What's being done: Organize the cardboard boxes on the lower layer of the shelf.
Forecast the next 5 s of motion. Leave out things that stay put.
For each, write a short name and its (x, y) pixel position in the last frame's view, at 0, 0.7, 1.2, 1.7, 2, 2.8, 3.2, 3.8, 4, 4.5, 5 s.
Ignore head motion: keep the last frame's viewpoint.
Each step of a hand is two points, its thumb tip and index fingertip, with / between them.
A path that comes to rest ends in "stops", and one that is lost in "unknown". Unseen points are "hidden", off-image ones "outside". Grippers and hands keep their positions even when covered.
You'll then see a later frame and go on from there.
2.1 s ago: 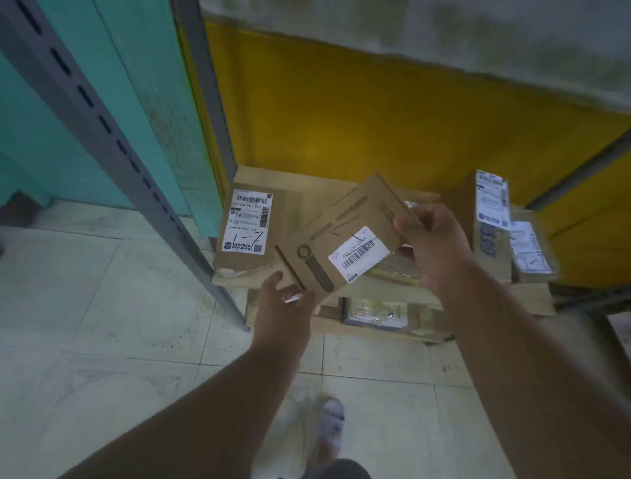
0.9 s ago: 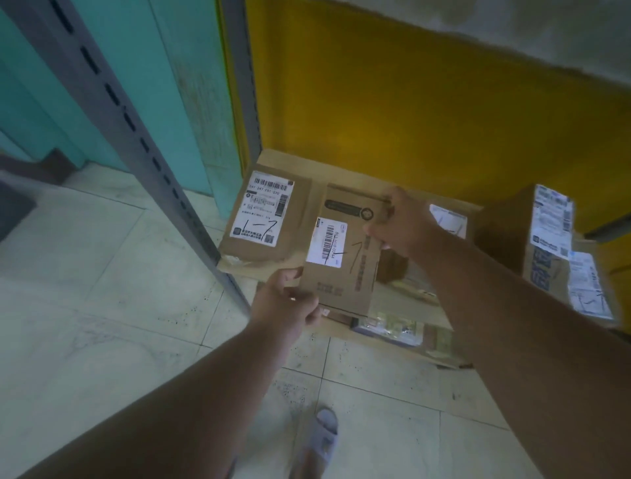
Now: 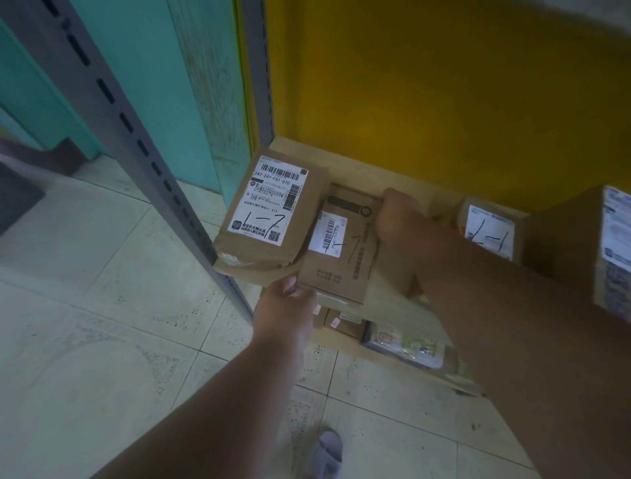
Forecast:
flat brown box with black logo: (341, 244) (346, 239) (362, 237) stops
brown box with orange-red mark: (485, 239) (485, 239) (481, 259) (493, 241) (509, 253) (421, 259) (423, 259) (438, 267) (435, 259) stops
tall brown box with blue characters: (592, 257) (592, 257) (592, 257) (592, 257) (592, 257) (592, 257) (592, 257) (592, 257) (592, 257) (603, 274) (599, 245)
left hand: (315, 292)/(308, 268) (381, 307)/(374, 280) (458, 301)/(425, 283) (435, 253)/(408, 243) (488, 206)/(438, 203) (408, 209)/(406, 189) (413, 208)/(413, 186) (445, 237)/(446, 209) (501, 283)/(517, 271) (609, 323)/(568, 292) (611, 326)/(574, 273)
right hand: (388, 211)/(386, 204) (476, 233)/(487, 215) (503, 231)/(500, 208) (552, 191)/(565, 215) (565, 275)/(565, 277) (447, 299)/(454, 303) (453, 298)/(456, 302) (538, 316)/(543, 329) (630, 344)/outside outside/(606, 314) (624, 316)/(622, 293)

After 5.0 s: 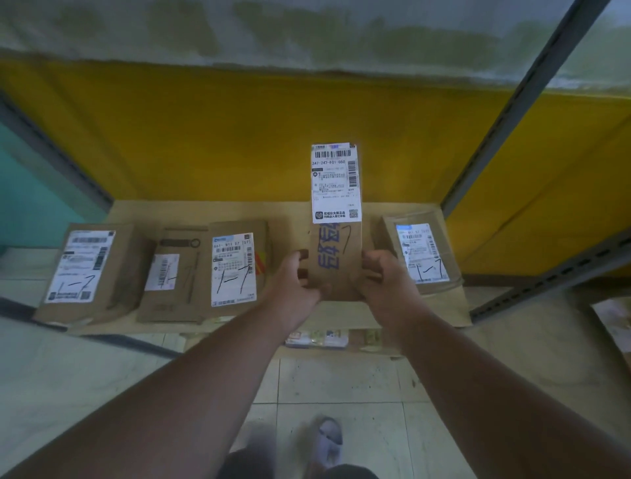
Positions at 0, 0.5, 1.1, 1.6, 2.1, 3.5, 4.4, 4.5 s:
tall brown box with blue characters: (335, 225) (323, 248) (316, 246) stops
small brown box with blue-cornered label: (421, 254) (421, 254) (421, 254) (421, 254) (410, 254) (402, 269) (407, 268) (407, 268)
left hand: (332, 286)/(314, 253) (325, 297)/(300, 268) (313, 293)/(291, 279) (309, 290)/(296, 283) (363, 298)/(353, 288) (379, 303)/(376, 301) (308, 320)/(303, 311) (288, 317)/(291, 309)
right hand: (349, 274)/(355, 256) (345, 279)/(345, 278) (323, 209)/(321, 180) (329, 215)/(332, 185) (388, 259)/(399, 236) (428, 253)/(423, 233) (338, 268)/(340, 240) (319, 271)/(327, 245)

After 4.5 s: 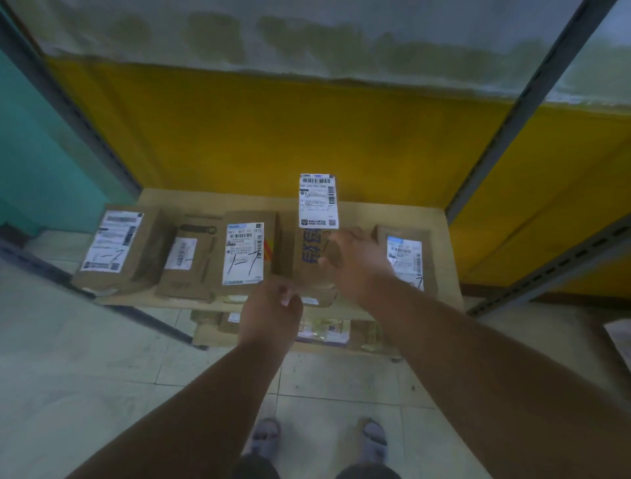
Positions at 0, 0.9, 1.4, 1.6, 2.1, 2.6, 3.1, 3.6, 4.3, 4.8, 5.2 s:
left hand: (290, 296)/(293, 290) (269, 288)/(258, 254) (269, 287)/(260, 252) (261, 298)/(248, 263) (213, 379)/(197, 344) (169, 380)/(161, 360) (207, 361)/(200, 350) (208, 327)/(209, 319) (218, 318)/(199, 309) (213, 346)/(199, 334) (212, 351)/(198, 336)
right hand: (321, 257)/(330, 235) (298, 261)/(332, 239) (297, 258)/(338, 236) (285, 258)/(323, 237) (195, 321)/(223, 277) (148, 339)/(168, 315) (203, 345)/(209, 330) (230, 320)/(232, 311) (221, 306)/(220, 294) (214, 311)/(213, 303) (213, 314)/(211, 306)

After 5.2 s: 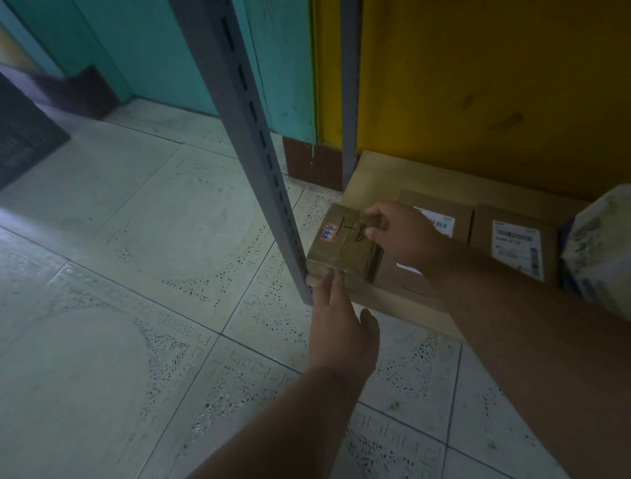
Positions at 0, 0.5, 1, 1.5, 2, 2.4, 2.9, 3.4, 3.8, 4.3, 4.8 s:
flat brown box with white label: (422, 255) (422, 255) (425, 246) (422, 255) (425, 255) (445, 273) (445, 273) (445, 273) (445, 273) (445, 273) hidden
flat brown box with label and red-edged sticker: (515, 253) (515, 253) (515, 253) (515, 253) (515, 253) (532, 268) (518, 271) (512, 285) (512, 285) (520, 295) (520, 295)
left hand: (364, 306)/(337, 262) (395, 317)/(383, 288) (418, 309)/(408, 273) (414, 318)/(402, 282) (419, 319)/(408, 283) (486, 261)/(483, 253) (491, 237)/(497, 223) (491, 252)/(486, 230) (483, 252)/(485, 225) outside/(619, 194) outside
right hand: (369, 229)/(365, 212) (427, 230)/(417, 221) (453, 231)/(444, 223) (461, 230)/(454, 224) (480, 238)/(467, 224) (530, 308)/(517, 300) (524, 345)/(513, 314) (536, 363)/(531, 358) (538, 353)/(535, 353) outside outside

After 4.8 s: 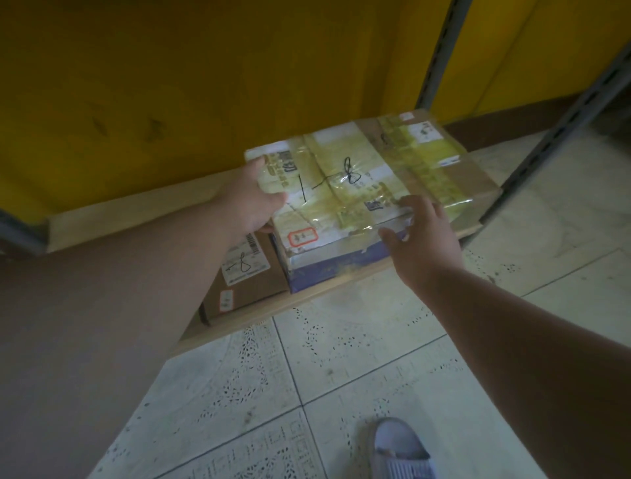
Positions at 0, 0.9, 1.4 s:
left hand: (283, 197)/(261, 158) (391, 174)/(393, 151) (423, 187)/(407, 192)
right hand: (383, 227)/(401, 197) (460, 216)/(464, 196) (453, 214)/(448, 199)

